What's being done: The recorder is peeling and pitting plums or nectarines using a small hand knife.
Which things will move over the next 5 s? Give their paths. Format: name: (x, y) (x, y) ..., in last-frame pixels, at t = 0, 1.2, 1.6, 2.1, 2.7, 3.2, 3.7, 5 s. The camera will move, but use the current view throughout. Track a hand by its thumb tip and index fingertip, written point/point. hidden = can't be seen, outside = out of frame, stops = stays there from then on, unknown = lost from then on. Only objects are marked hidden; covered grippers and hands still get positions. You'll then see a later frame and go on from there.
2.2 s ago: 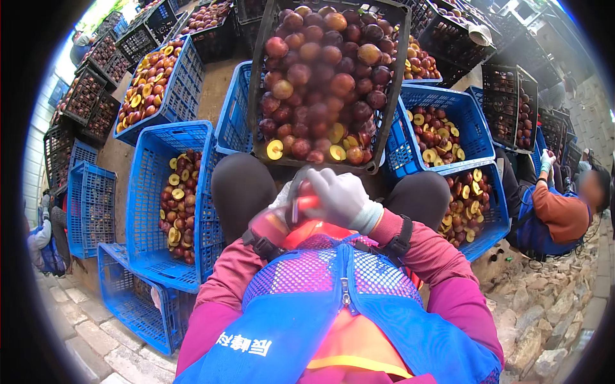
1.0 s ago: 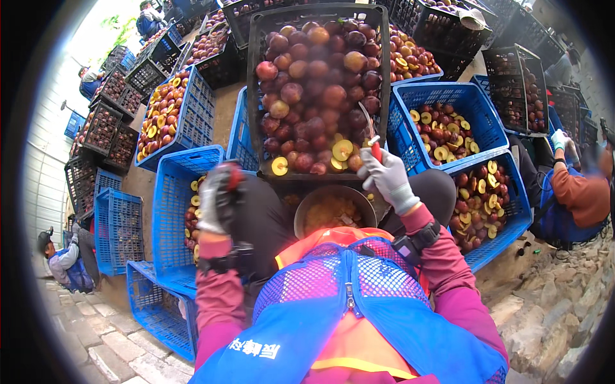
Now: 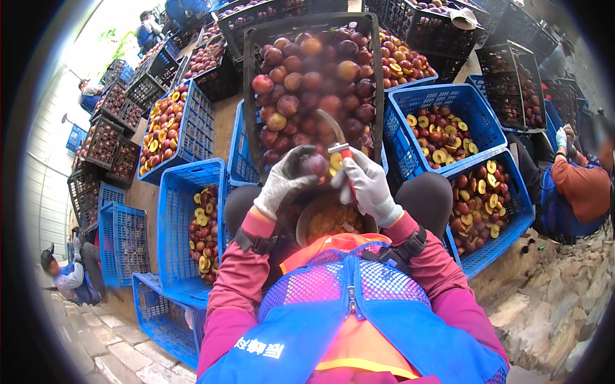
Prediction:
red-handled curved knife: (343, 151) (303, 184) (309, 186) (308, 179) (311, 190) (314, 198) (316, 201) (345, 183)
purple plum: (312, 166) (297, 193) (301, 194) (289, 187) (277, 179) (294, 188) (296, 183) (301, 198)
left hand: (318, 178)/(314, 152) (304, 207)/(294, 178) (302, 197)/(297, 184) (296, 194)/(298, 179) (269, 183)/(273, 163) (295, 196)/(295, 173) (283, 179)/(291, 172) (296, 192)/(309, 195)
right hand: (347, 157)/(335, 150) (301, 188)/(304, 192) (308, 188)/(309, 202) (307, 180)/(305, 184) (313, 198)/(311, 186) (313, 208)/(316, 198) (314, 209)/(322, 206) (326, 206)/(334, 185)

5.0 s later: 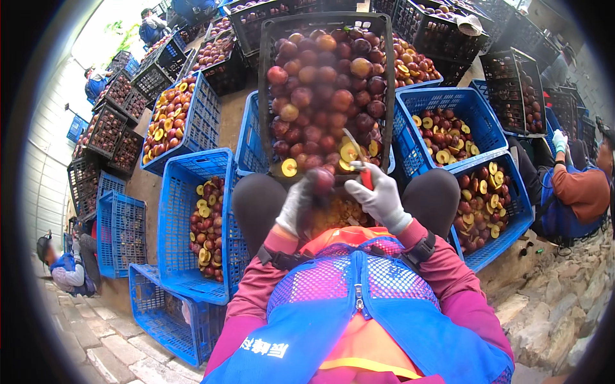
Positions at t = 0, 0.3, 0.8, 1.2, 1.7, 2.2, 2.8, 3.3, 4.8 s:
red-handled curved knife: (363, 168) (352, 181) (358, 156) (356, 147) (360, 134) (400, 147) (398, 157) (344, 156) (332, 178)
purple plum: (320, 180) (334, 187) (318, 186) (306, 174) (340, 140) hidden hidden hidden hidden
red-orange plum: hidden hidden hidden hidden hidden hidden (337, 128) (322, 169) (302, 168)
yellow-fleshed plum half: hidden hidden (339, 169) (342, 153) hidden hidden hidden hidden hidden
left hand: (316, 174)/(327, 179) (342, 197)/(347, 190) (323, 188)/(335, 183) (297, 167)/(314, 165) (341, 142)/(341, 132) (239, 156)/(230, 141) (342, 141)/(336, 118) (328, 183)/(324, 155) (310, 172)/(308, 159)
right hand: (345, 189)/(352, 170) (330, 198)/(343, 186) (346, 164)/(339, 170) (348, 149)/(343, 153) (352, 135)/(345, 134) (397, 144)/(386, 145) (400, 159)/(389, 156) (345, 156)/(333, 148) (330, 186)/(329, 175)

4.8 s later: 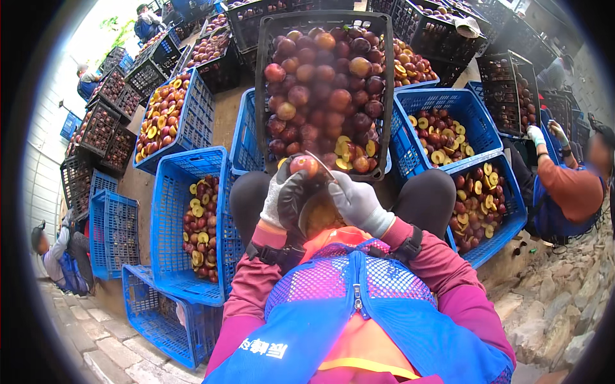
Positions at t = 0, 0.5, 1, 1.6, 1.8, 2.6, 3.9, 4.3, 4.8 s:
red-handled curved knife: (333, 179) (333, 190) (331, 190) (340, 199) (356, 182) (333, 181) (357, 158) (372, 164) (400, 161)
red-orange plum: (304, 168) (312, 173) (310, 170) (303, 174) (306, 173) (323, 184) (313, 182) (321, 151) (208, 176)
yellow-fleshed plum half: hidden hidden hidden hidden hidden hidden (343, 170) (356, 169) hidden
left hand: (312, 172)/(310, 159) (319, 180)/(314, 168) (298, 162)/(309, 163) (288, 167)/(308, 178) (290, 165)/(310, 174) (333, 190)/(334, 191) (324, 187)/(328, 168) (317, 138)/(321, 144) (227, 169)/(220, 162)
right hand: (331, 186)/(330, 175) (334, 201)/(333, 185) (330, 201)/(335, 192) (341, 206)/(341, 180) (348, 188)/(356, 164) (319, 184)/(330, 184) (348, 154)/(336, 169) (360, 159)/(353, 165) (395, 153)/(384, 159)

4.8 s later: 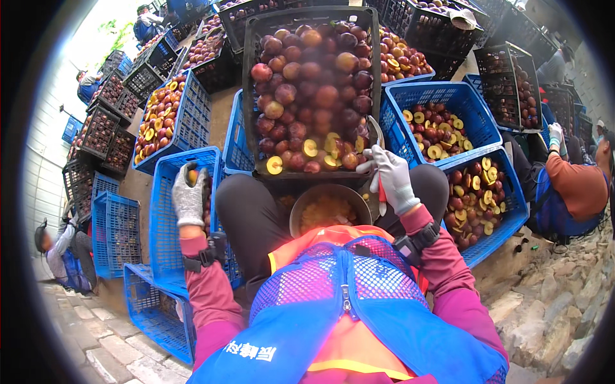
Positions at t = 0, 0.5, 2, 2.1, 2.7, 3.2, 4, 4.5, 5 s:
red-handled curved knife: (381, 156) (386, 177) (321, 157) (320, 158) (314, 168) (317, 176) (315, 188) (318, 193) (339, 196)
pinkish red plum: hidden hidden (303, 171) (303, 171) (301, 176) (290, 162) (295, 167) (296, 173) (280, 165)
left hand: (212, 169)/(205, 163) (327, 162)/(328, 150) (297, 174)/(311, 160) (298, 176)/(311, 160) (309, 179)/(307, 167) (284, 171)/(291, 151) (281, 164)/(292, 160) (279, 163)/(296, 181) (264, 161)/(283, 159)
right hand: (374, 148)/(364, 155) (385, 173)/(372, 180) (323, 159)/(314, 147) (322, 160)/(314, 149) (313, 174)/(316, 160) (317, 185)/(313, 171) (313, 200)/(317, 188) (320, 200)/(320, 175) (333, 199)/(341, 176)

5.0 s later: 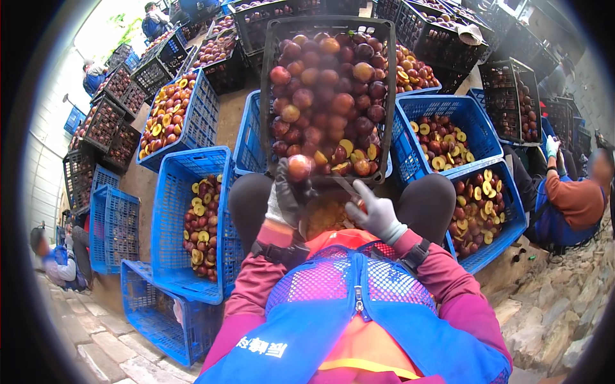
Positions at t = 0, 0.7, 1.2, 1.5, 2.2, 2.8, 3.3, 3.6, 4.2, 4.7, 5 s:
red-handled curved knife: (356, 200) (336, 176) (310, 179) (358, 158) (355, 167) (374, 176) (382, 181) (389, 159) (333, 159) (314, 166) (317, 170)
pinkish red plum: (299, 168) (322, 183) (308, 184) (311, 182) (332, 185) hidden hidden hidden hidden hidden hidden
large red plum: hidden hidden hidden hidden hidden hidden hidden (337, 125) (309, 173) (298, 177) (301, 180)
left hand: (283, 163)/(302, 162) (316, 178)/(327, 183) (328, 204)/(327, 183) (324, 193)/(322, 178) (341, 186)/(337, 172) (321, 141)/(303, 131) (337, 145)/(314, 127) (345, 126)/(339, 123) (299, 177)/(310, 162) (298, 183)/(306, 168) (307, 187)/(309, 172)
right hand: (350, 202)/(358, 180) (316, 183)/(329, 181) (303, 192)/(311, 175) (341, 162)/(339, 165) (350, 168)/(345, 173) (376, 177)/(364, 181) (382, 179)/(371, 183) (393, 158)/(379, 157) (334, 163)/(322, 154) (313, 171)/(312, 157) (313, 174)/(316, 168)

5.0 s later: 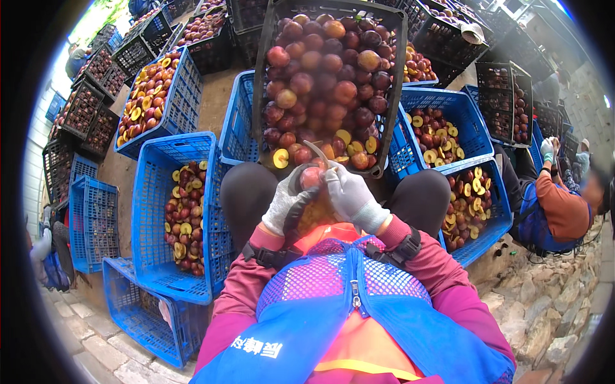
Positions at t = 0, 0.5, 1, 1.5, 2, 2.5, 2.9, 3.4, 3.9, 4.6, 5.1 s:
red-handled curved knife: (329, 167) (336, 170) (356, 183) (351, 192) (341, 191) (345, 197) (379, 171) (350, 168) (363, 151) (397, 166) (395, 178)
large red plum: (312, 179) (323, 178) (323, 165) (335, 175) (325, 172) (327, 178) (331, 179) (331, 180) (313, 168) hidden hidden
left hand: (321, 187)/(320, 168) (329, 197)/(315, 163) (324, 175)/(324, 151) (340, 184)/(335, 159) (331, 174)/(319, 160) (315, 170)/(327, 188) (328, 173)/(334, 168) (337, 187)/(339, 183) (327, 182)/(324, 172) (199, 156)/(185, 148) (355, 123)/(341, 103)
right hand: (326, 173)/(326, 164) (335, 181)/(338, 160) (355, 193)/(353, 177) (347, 202)/(353, 197) (338, 198)/(345, 193) (346, 205)/(346, 176) (361, 184)/(364, 167) (328, 178)/(340, 178) (357, 143)/(341, 153) (392, 170)/(384, 171) (395, 182)/(387, 176)

